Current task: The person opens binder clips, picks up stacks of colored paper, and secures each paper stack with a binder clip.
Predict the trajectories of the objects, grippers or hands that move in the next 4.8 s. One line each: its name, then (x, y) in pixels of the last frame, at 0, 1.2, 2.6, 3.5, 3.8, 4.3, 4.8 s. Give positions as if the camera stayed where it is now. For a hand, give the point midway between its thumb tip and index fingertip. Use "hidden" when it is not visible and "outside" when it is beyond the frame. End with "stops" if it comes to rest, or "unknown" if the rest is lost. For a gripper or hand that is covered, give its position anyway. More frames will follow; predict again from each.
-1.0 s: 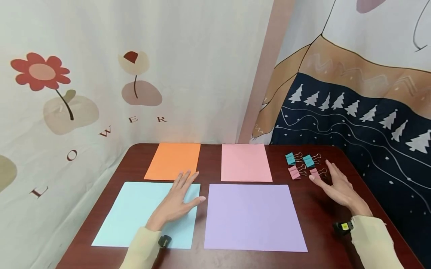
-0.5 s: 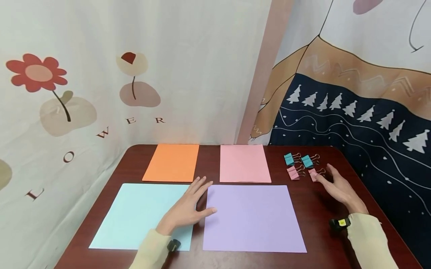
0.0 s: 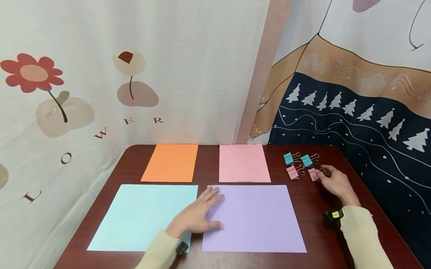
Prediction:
pink binder clip: (313, 175) (313, 174) (308, 171) (307, 166) (306, 165) (305, 159) (305, 157)
left hand: (217, 211) (217, 217) (216, 209) (213, 202) (213, 204) (208, 198) (213, 209)
right hand: (315, 168) (314, 168) (311, 168) (310, 163) (309, 163) (309, 159) (307, 156)

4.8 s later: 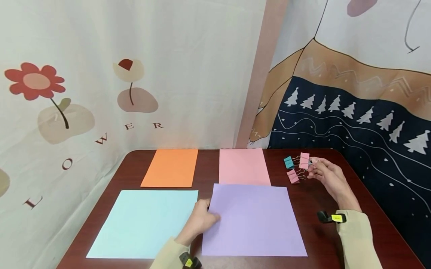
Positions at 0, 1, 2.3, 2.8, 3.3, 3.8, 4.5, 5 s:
purple paper stack: (252, 219) (238, 184) (228, 170) (228, 172) (230, 173) (233, 173) (237, 180) (241, 189)
pink binder clip: (304, 161) (302, 157) (290, 161) (285, 163) (282, 165) (280, 165) (282, 171) (285, 179)
left hand: (212, 214) (202, 179) (189, 168) (190, 168) (191, 168) (194, 170) (196, 174) (200, 184)
right hand: (307, 160) (304, 158) (292, 160) (288, 162) (284, 163) (282, 163) (284, 168) (287, 175)

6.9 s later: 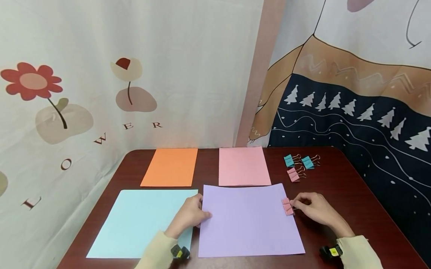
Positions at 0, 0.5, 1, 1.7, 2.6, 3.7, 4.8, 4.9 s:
left hand: (202, 212) (199, 210) (198, 202) (172, 189) (132, 202) (131, 208) stops
right hand: (286, 204) (287, 207) (286, 204) (295, 185) (300, 167) stops

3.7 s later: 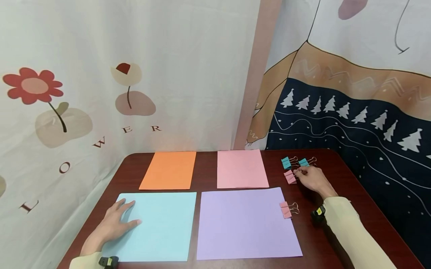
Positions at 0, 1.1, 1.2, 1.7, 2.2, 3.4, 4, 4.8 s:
pink binder clip: (290, 177) (293, 180) (294, 180) (295, 181) (297, 177) (296, 172) (296, 170) (293, 170)
left hand: (130, 211) (131, 211) (131, 211) (125, 212) (117, 217) (112, 217) (104, 220) (106, 212)
right hand: (292, 170) (294, 170) (295, 170) (297, 179) (300, 176) (298, 173) (298, 171) (295, 170)

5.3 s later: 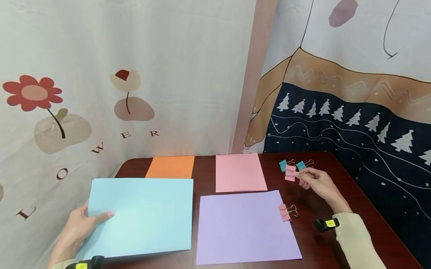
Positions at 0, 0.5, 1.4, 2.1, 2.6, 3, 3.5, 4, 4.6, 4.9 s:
light blue paper stack: (139, 216) (150, 203) (170, 187) (180, 182) (186, 180) (190, 179) (192, 180) (195, 180) (197, 181) (198, 181)
pink binder clip: (290, 173) (288, 172) (276, 170) (268, 170) (262, 170) (258, 170) (256, 171) (252, 171) (248, 173) (247, 174)
left hand: (102, 208) (111, 197) (134, 183) (144, 177) (150, 174) (153, 174) (156, 174) (158, 173) (160, 174) (161, 174)
right hand: (293, 173) (290, 173) (277, 171) (267, 170) (262, 169) (258, 170) (256, 171) (254, 171) (250, 174) (249, 174)

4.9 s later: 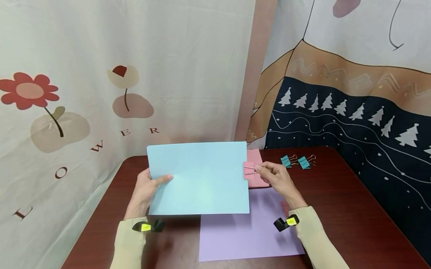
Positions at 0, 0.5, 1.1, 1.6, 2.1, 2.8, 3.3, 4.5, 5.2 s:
light blue paper stack: (199, 178) (202, 179) (203, 180) (198, 183) (187, 189) (165, 198) (157, 206) (142, 222) (141, 228)
pink binder clip: (249, 170) (248, 171) (249, 173) (243, 177) (231, 183) (210, 189) (202, 195) (182, 212) (180, 219)
left hand: (162, 172) (165, 170) (166, 172) (160, 174) (149, 180) (127, 188) (118, 194) (98, 215) (95, 222)
right hand: (251, 171) (249, 172) (249, 173) (243, 178) (231, 183) (211, 191) (203, 196) (184, 214) (181, 220)

